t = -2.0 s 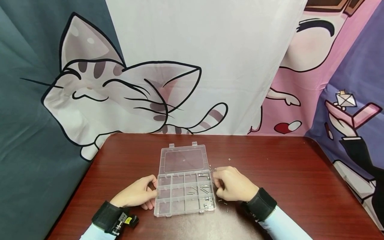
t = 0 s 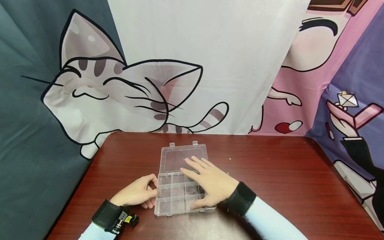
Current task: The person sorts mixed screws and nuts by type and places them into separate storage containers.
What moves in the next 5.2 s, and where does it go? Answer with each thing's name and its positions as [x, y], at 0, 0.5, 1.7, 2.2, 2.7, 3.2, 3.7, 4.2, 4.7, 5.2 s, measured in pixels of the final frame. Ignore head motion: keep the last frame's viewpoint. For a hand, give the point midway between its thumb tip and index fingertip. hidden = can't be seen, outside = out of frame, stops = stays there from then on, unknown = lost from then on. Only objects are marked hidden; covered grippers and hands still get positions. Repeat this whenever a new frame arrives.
small silver screw: hidden hidden [224, 191] [203, 180] [174, 183] [173, 184] [172, 185] hidden hidden hidden
right hand: [181, 187] [213, 189] [228, 197] [205, 187] [177, 187] [175, 188] [172, 189] [162, 194] [194, 185] [223, 210]

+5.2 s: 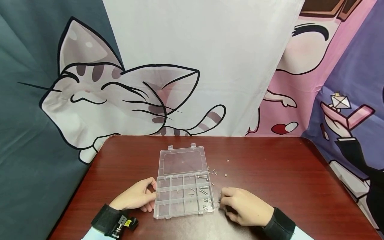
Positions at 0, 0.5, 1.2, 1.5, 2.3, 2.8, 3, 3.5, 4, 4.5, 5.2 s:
small silver screw: hidden [224, 210] [204, 192] [185, 183] hidden hidden hidden hidden hidden hidden hidden
small silver screw: [213, 184] [213, 184] [213, 184] [213, 184] [213, 184] [213, 184] [213, 184] [213, 184] [213, 184] [212, 183] [194, 178]
right hand: [221, 211] [225, 214] [209, 198] [188, 188] [161, 197] [185, 185] [195, 180] [207, 179] [208, 185] [213, 186] [195, 183]

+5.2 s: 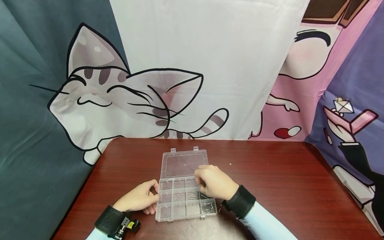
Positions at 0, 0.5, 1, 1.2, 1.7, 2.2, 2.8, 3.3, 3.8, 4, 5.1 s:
small silver screw: [197, 180] [173, 187] hidden hidden hidden hidden hidden hidden hidden hidden hidden
small silver screw: [221, 204] [221, 204] [221, 204] [221, 204] [221, 204] [221, 204] [219, 204] [218, 203] [209, 193] [197, 190] hidden
right hand: [198, 185] [176, 190] [162, 197] [166, 197] [199, 193] [214, 203] [217, 210] [221, 208] [212, 201] [201, 196] [165, 200]

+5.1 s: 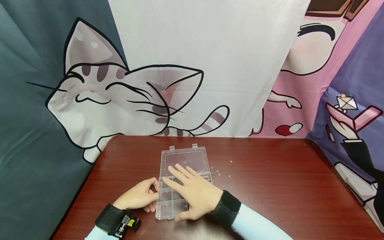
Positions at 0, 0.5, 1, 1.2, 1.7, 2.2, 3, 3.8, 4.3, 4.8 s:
small silver screw: hidden hidden hidden [218, 207] [216, 204] [207, 187] [168, 186] hidden hidden hidden
right hand: [165, 198] [202, 193] [215, 209] [215, 211] [219, 209] [209, 196] [172, 191] [165, 197] [205, 189] [220, 199]

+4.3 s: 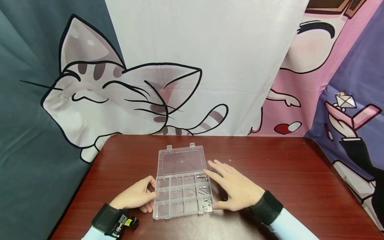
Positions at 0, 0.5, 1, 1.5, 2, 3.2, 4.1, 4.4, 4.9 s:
small silver screw: hidden hidden [223, 197] [221, 194] [194, 196] hidden hidden hidden hidden
right hand: [204, 189] [218, 199] [219, 200] [223, 199] [196, 199] [159, 215] [201, 170] [208, 169] [207, 168]

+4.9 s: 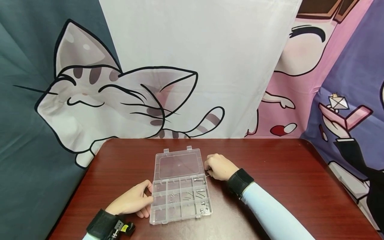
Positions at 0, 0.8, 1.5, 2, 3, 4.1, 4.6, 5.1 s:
small silver screw: [207, 171] [206, 169] [175, 200] [168, 211] hidden [179, 211] stops
right hand: [204, 171] [204, 171] [178, 205] [171, 214] [172, 196] [210, 177] stops

